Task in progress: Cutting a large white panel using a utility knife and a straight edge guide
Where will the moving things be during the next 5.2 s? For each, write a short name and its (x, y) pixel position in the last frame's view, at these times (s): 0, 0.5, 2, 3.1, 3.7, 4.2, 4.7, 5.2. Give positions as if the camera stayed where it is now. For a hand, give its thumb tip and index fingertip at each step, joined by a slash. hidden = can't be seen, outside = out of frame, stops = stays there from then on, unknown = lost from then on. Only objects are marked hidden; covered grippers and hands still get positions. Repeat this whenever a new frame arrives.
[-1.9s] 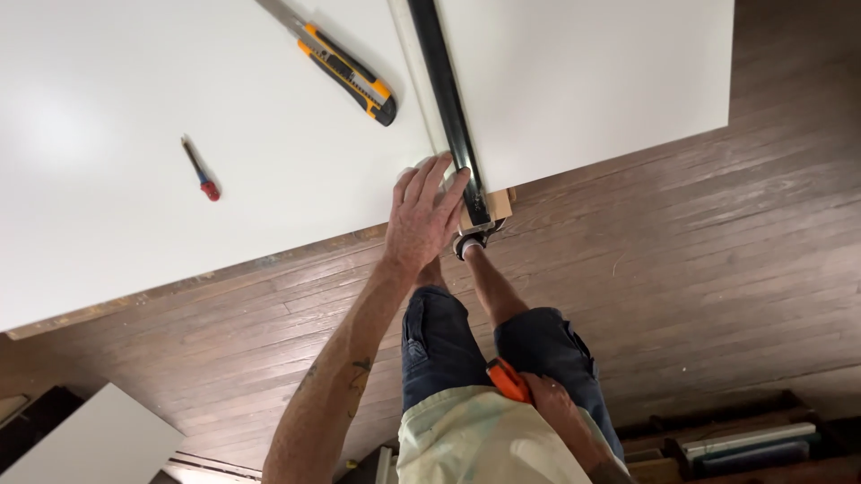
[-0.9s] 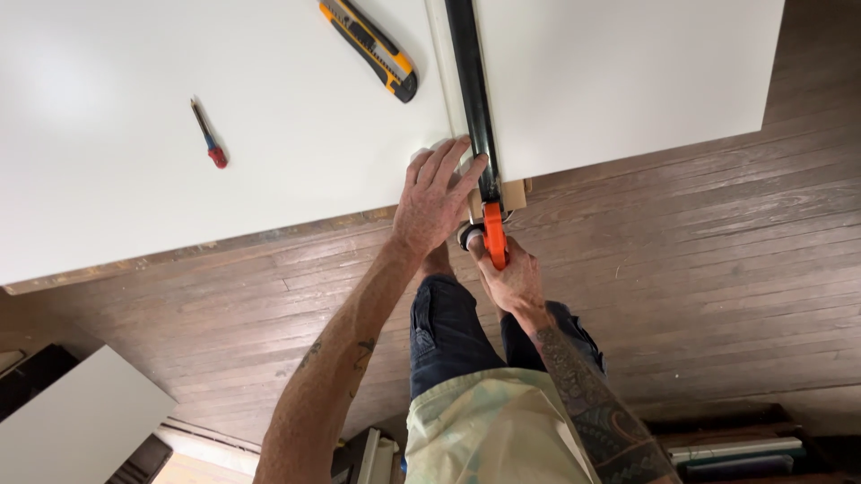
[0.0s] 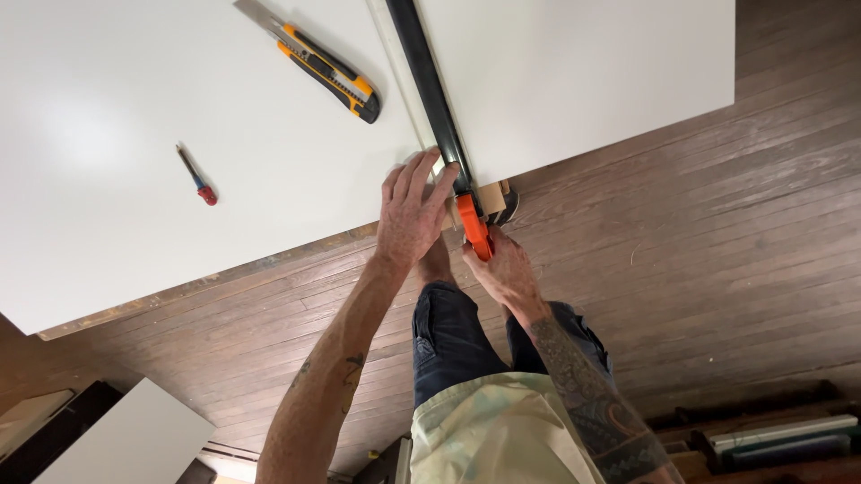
yellow and black utility knife: (320, 65) (320, 65) (324, 60) outside outside outside outside outside
left hand: (442, 191)/(458, 166) (446, 197)/(461, 167) (443, 195)/(444, 184) outside outside outside outside outside
right hand: (459, 249)/(477, 246) (453, 260)/(485, 235) (333, 93)/(341, 29) outside outside outside outside outside

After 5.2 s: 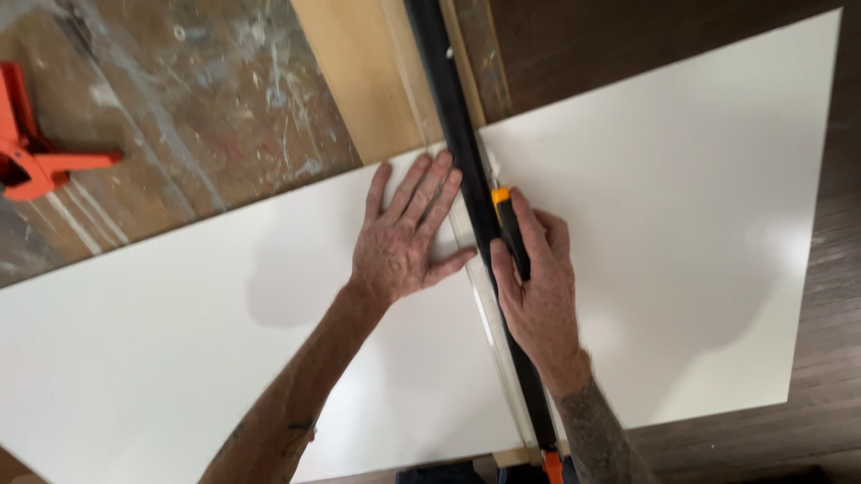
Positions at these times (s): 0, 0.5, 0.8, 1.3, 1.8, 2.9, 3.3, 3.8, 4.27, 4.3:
yellow and black utility knife: (507, 215) (505, 214) (504, 212) (505, 213) (505, 210) (527, 210) (568, 287) (581, 322) (568, 313) (572, 311)
left hand: (479, 250)/(462, 173) (478, 250)/(458, 176) (479, 249)/(457, 176) (479, 248)/(459, 177) (479, 249)/(460, 177) (478, 252)/(469, 170) (501, 291)/(474, 168) (506, 295)/(490, 206) (517, 325)/(496, 218) (516, 326)/(495, 219)
right hand: (495, 243)/(520, 189) (506, 245)/(518, 195) (504, 243)/(518, 196) (506, 245)/(519, 198) (506, 242)/(520, 194) (525, 242)/(543, 190) (535, 323)/(569, 272) (533, 364)/(588, 316) (535, 350)/(581, 303) (542, 344)/(584, 299)

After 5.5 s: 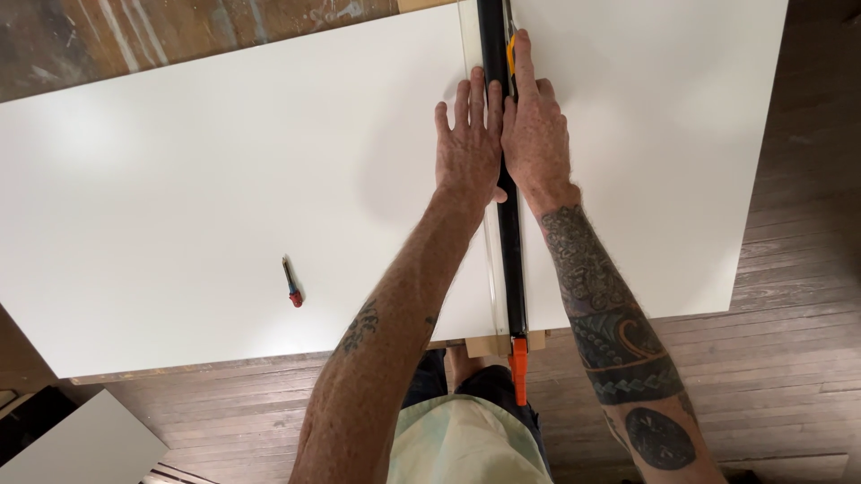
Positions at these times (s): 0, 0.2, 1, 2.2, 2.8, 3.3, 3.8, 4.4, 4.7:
yellow and black utility knife: (513, 51) (512, 53) (512, 82) (523, 259) (528, 333) (528, 369) (564, 338) (509, 58) (506, 56)
left hand: (501, 198)/(496, 87) (502, 198)/(495, 86) (500, 199)/(494, 86) (499, 208)/(489, 89) (495, 205)/(484, 96) (490, 204)/(476, 111) (496, 205)/(486, 94) (498, 204)/(488, 87) (499, 203)/(490, 88)
right hand: (511, 96)/(524, 35) (511, 96)/(524, 36) (514, 125)/(525, 66) (520, 289)/(535, 247) (525, 362)/(537, 324) (526, 401)/(536, 364) (550, 363)/(575, 325) (513, 93)/(523, 28) (506, 97)/(515, 31)

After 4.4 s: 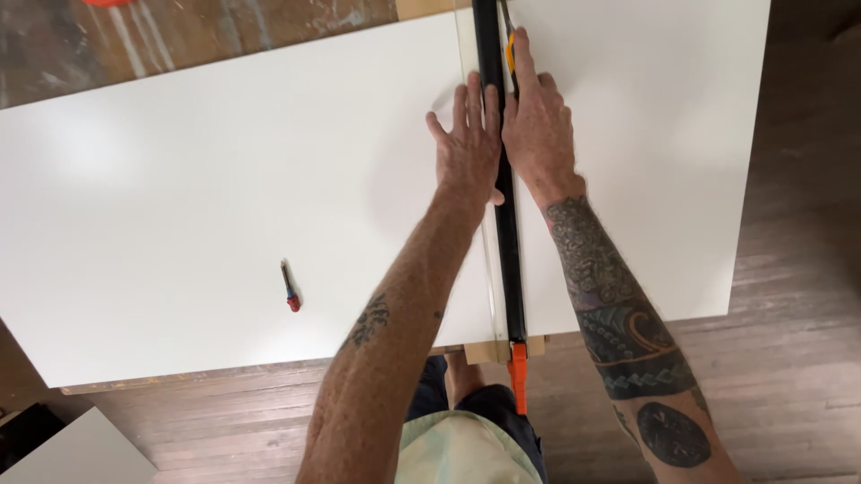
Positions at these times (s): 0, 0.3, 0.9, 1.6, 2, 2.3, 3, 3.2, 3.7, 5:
yellow and black utility knife: (511, 56) (508, 55) (507, 61) (516, 144) (519, 213) (526, 281) (533, 382) (537, 390) (518, 67) (513, 122)
right hand: (515, 91)/(524, 27) (508, 95)/(517, 31) (509, 96)/(516, 39) (518, 177)/(522, 124) (521, 244)/(530, 197) (525, 311)/(535, 268) (533, 412)/(541, 370) (539, 424)/(546, 380) (526, 110)/(537, 48) (514, 156)/(522, 103)

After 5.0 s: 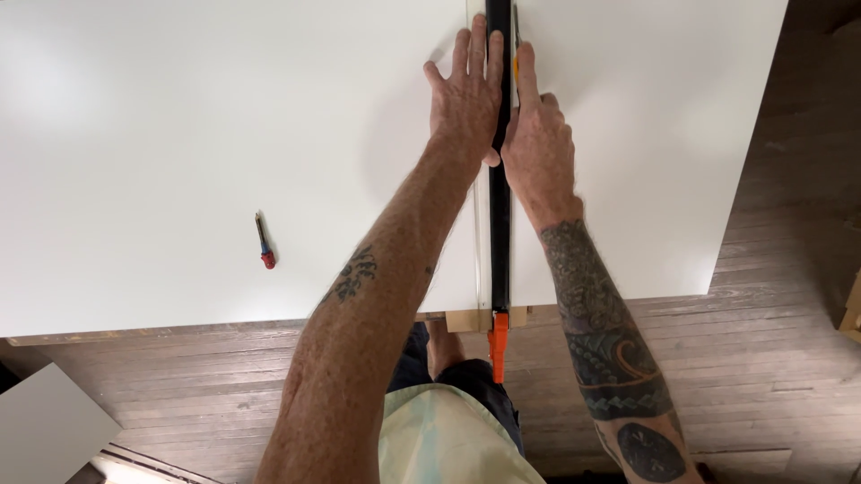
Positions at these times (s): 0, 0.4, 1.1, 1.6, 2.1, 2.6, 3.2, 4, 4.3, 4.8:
yellow and black utility knife: (517, 70) (518, 141) (515, 293) (514, 352) (543, 49) outside (516, 38) (515, 208) (515, 274) (516, 354)
left hand: (490, 168)/(494, 35) (493, 165)/(495, 34) (490, 170)/(488, 44) (489, 170)/(484, 49) (492, 169)/(495, 35) (491, 169)/(498, 39) (491, 169)/(494, 38) (493, 169)/(493, 37) (494, 172)/(489, 42) (490, 171)/(488, 55)
right hand: (514, 110)/(529, 48) (518, 177)/(528, 122) (509, 327)/(521, 285) (511, 389)/(522, 345) (535, 97)/(563, 28) (516, 40)/outside (515, 74)/(527, 9) (512, 239)/(526, 194) (511, 306)/(524, 262) (511, 388)/(521, 348)

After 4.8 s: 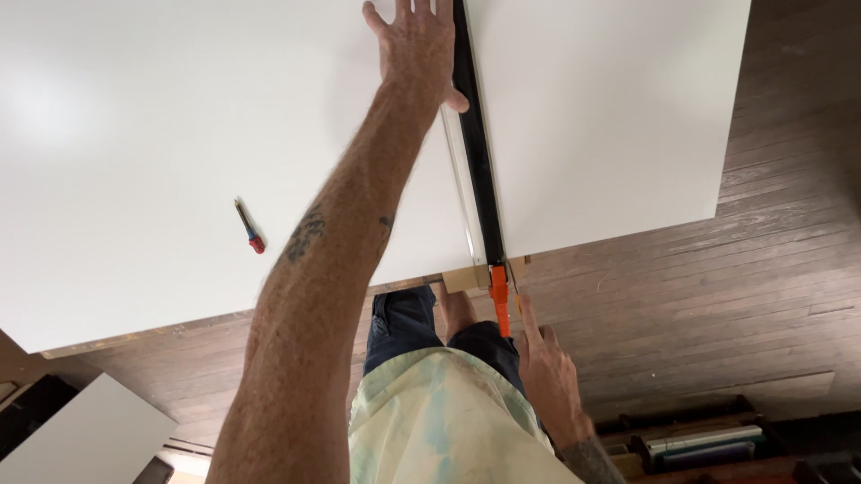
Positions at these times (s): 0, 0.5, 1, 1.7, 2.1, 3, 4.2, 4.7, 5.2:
yellow and black utility knife: (519, 305) outside outside (470, 12) (493, 147) (555, 329) (403, 222) stops
long black straight edge guide: (467, 89) (467, 89) (467, 89) (467, 89) (467, 89) (467, 89) (467, 89) (449, 23) outside
right hand: (518, 340)/(524, 299) (497, 46)/outside outside (475, 61)/outside (492, 183)/(501, 132) (537, 349)/(561, 305) (483, 293)/(492, 307) unknown

